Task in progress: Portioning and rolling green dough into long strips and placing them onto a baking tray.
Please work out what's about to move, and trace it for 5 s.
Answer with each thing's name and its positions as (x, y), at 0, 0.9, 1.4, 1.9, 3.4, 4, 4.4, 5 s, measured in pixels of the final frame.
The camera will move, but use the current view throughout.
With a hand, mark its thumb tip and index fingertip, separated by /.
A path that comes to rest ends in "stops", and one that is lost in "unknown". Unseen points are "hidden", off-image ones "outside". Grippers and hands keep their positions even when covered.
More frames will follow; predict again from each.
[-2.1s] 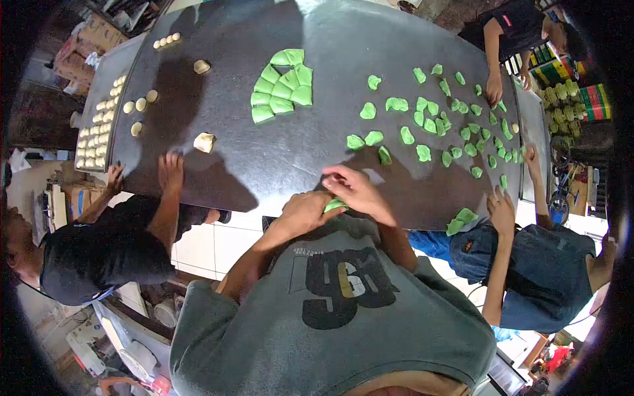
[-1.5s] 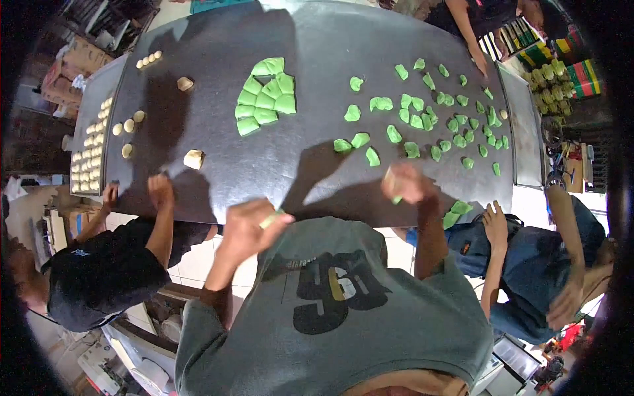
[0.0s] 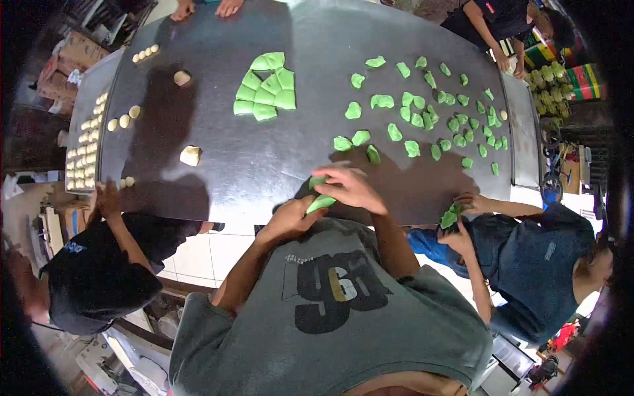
green dough piece: (320, 204) (295, 120) (310, 114) stops
green dough piece: (263, 112) (263, 112) (265, 114) (309, 196) (275, 169) (296, 129) stops
green dough piece: hidden hidden hidden hidden (363, 118) (317, 65) stops
green dough piece: hidden hidden (243, 112) (243, 112) (243, 112) (243, 111) (314, 199) (329, 209)
left hand: (323, 216)/(319, 205) (320, 150)/(312, 114) (274, 125)/(267, 123) (308, 212)/(290, 192) (295, 188)/(281, 163) (254, 115)/(241, 117) (299, 204)/(292, 202) (329, 220)/(322, 210)
right hand: (315, 192)/(310, 185) (415, 173)/(431, 166) (373, 176)/(383, 163) (311, 207)/(306, 186) (364, 126)/(356, 119) (336, 172)/(334, 162) (324, 190)/(313, 187) (321, 196)/(318, 167)

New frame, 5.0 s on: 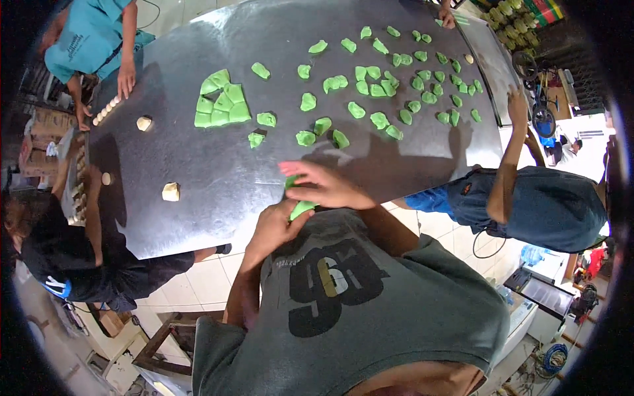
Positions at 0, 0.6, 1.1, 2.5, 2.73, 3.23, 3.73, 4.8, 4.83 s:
green dough piece: (301, 208) (287, 194) (277, 183) stops
green dough piece: hidden hidden (282, 89) (263, 101) stops
green dough piece: hidden hidden hidden (293, 206) (296, 215) (268, 193) (246, 174) stops
green dough piece: hidden hidden hidden (219, 123) (219, 123) (219, 123) (219, 123) (284, 209) (285, 207)
left hand: (309, 217)/(301, 210) (294, 238)/(292, 232) (288, 189)/(274, 162) (301, 219)/(289, 213) (308, 218)/(296, 207) (296, 251)/(290, 247) (252, 163)/(241, 152) (301, 226)/(289, 191) (298, 220)/(290, 194)
right hand: (290, 198)/(280, 170) (305, 246)/(321, 236) (305, 82)/(318, 68) (295, 200)/(292, 195) (277, 206)/(271, 193) (330, 229)/(328, 231) (353, 75)/(360, 75) (296, 211)/(288, 202) (298, 209)/(290, 199)

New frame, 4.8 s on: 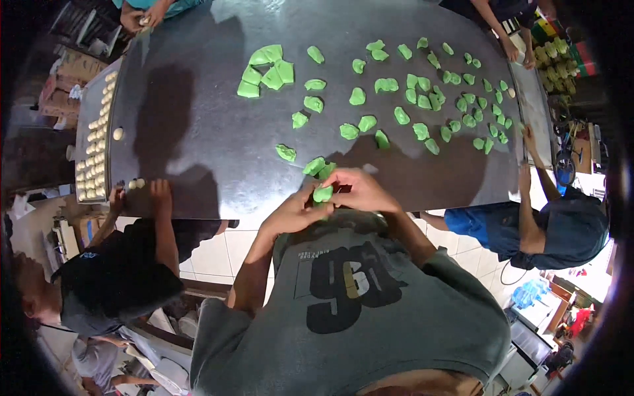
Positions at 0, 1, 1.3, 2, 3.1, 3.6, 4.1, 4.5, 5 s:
green dough piece: (322, 194) (292, 242) (260, 159) (276, 112) stops
green dough piece: (249, 90) (249, 90) (249, 90) (248, 94) hidden (287, 219) (283, 176) stops
green dough piece: hidden hidden hidden hidden hidden (376, 167) (329, 72) stops
green dough piece: hidden hidden hidden hidden hidden (272, 78) (272, 78) (278, 73) (326, 183)
left hand: (329, 211)/(326, 183) (311, 243)/(296, 237) (267, 171)/(250, 138) (245, 101)/(241, 90) (341, 202)/(331, 193) (308, 222)/(295, 213) (286, 152)/(271, 125) (282, 89)/(271, 85) (298, 185)/(294, 178)
right hand: (331, 199)/(325, 188) (400, 209)/(389, 216) (420, 75)/(419, 69) (379, 162)/(381, 156) (321, 192)/(320, 167) (372, 166)/(366, 177) (352, 98)/(361, 88) (361, 172)/(365, 163) (337, 161)/(335, 165)

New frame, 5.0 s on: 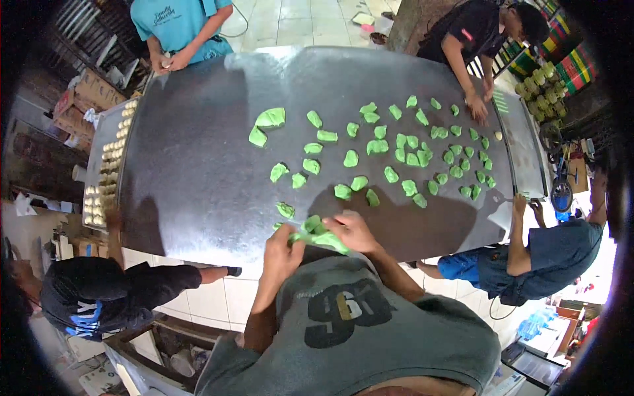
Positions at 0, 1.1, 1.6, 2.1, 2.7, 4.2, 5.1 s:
green dough piece: (319, 238) hidden (310, 304) (249, 256) hidden hidden hidden
green dough piece: hidden (382, 240) (382, 240) (382, 240) (364, 214) (318, 266) (313, 223)
left hand: (296, 239)/(292, 233) (327, 268)/(316, 253) (327, 303)/(313, 296) (264, 253)/(256, 247) (292, 228)/(294, 215) (328, 265)/(320, 256) (287, 231)/(298, 218)
right hand: (331, 218)/(330, 222) (305, 252)/(308, 238) (331, 296)/(335, 300) (407, 165)/(401, 148) (363, 228)/(356, 217) (314, 254)/(325, 268) (315, 225)/(304, 208)

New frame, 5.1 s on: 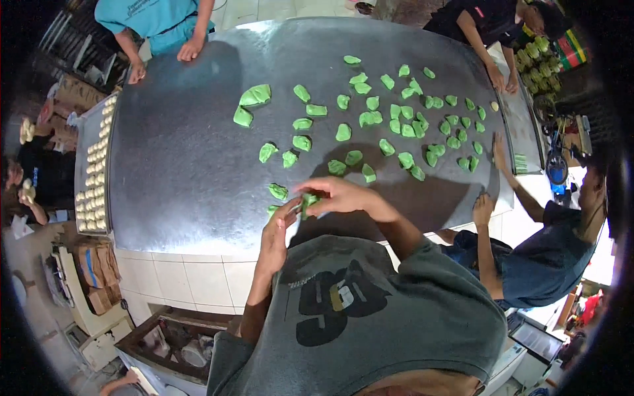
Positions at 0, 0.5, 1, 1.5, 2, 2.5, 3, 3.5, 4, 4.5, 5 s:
green dough piece: (243, 117) (243, 117) (259, 139) (311, 227) (314, 248) (263, 226) hidden hidden hidden hidden hidden
large green dough piece: (256, 95) (256, 95) (256, 95) (256, 95) (256, 95) (256, 95) (256, 95) (256, 95) (265, 96) (329, 239) (324, 239)
left hand: (282, 216)/(292, 200) (260, 155)/(253, 152) (267, 144)/(259, 135) (314, 241)/(308, 224) (325, 247)/(309, 235) (268, 228)/(261, 231) (293, 211)/(299, 194) (282, 180)/(279, 173) (271, 109)/(262, 105) (314, 259)/(303, 255) (317, 248)/(305, 232)
right hand: (311, 205)/(298, 188) (328, 151)/(322, 149) (323, 203)/(323, 196) (318, 230)/(311, 220) (305, 234)/(314, 242) (363, 203)/(361, 212) (330, 218)/(325, 206) (328, 203)/(325, 198) (337, 200)/(336, 198) (340, 195)/(343, 200) (345, 226)/(342, 208)

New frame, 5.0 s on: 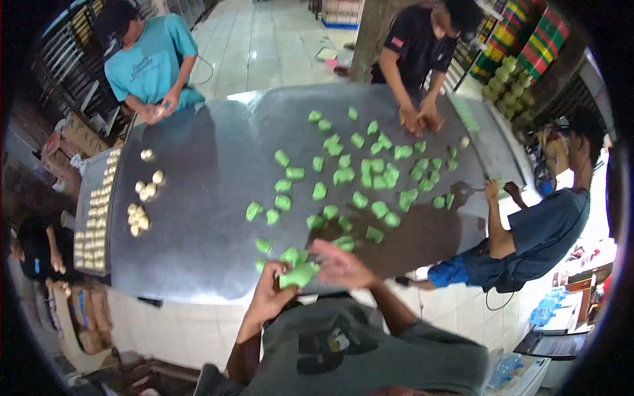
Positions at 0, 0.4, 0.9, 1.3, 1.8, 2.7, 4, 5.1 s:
large green dough piece: (297, 276) (307, 282) (308, 290) (310, 299) (257, 262) hidden hidden hidden
left hand: (296, 290)/(284, 275) (313, 291)/(308, 283) (301, 289)/(285, 277) (290, 311)/(273, 308) (257, 269)/(254, 251) (289, 283)/(288, 272) (317, 295)/(305, 286) (303, 249)/(286, 218)
right hand: (321, 271)/(317, 255) (312, 272)/(308, 264) (276, 270)/(283, 275) (338, 300)/(337, 305) (384, 248)/(392, 242) (321, 224)/(327, 209) (290, 270)/(294, 277) (361, 234)/(368, 229)

